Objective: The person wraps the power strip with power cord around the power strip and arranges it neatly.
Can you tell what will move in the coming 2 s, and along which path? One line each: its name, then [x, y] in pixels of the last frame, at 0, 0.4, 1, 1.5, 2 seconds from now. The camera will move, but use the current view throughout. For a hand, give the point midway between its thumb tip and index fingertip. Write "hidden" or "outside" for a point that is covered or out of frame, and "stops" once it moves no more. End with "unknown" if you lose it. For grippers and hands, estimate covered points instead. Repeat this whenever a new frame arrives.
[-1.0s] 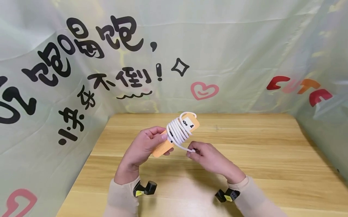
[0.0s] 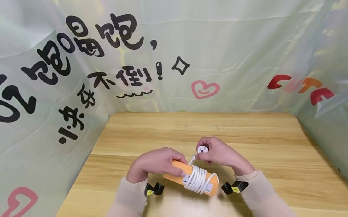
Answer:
orange power strip with white cord: [191, 178] [190, 165] [186, 150] [192, 147] [195, 152]
left hand: [188, 174] [190, 160] [186, 144] [189, 141] [194, 154]
right hand: [201, 157] [194, 153] [199, 143] stops

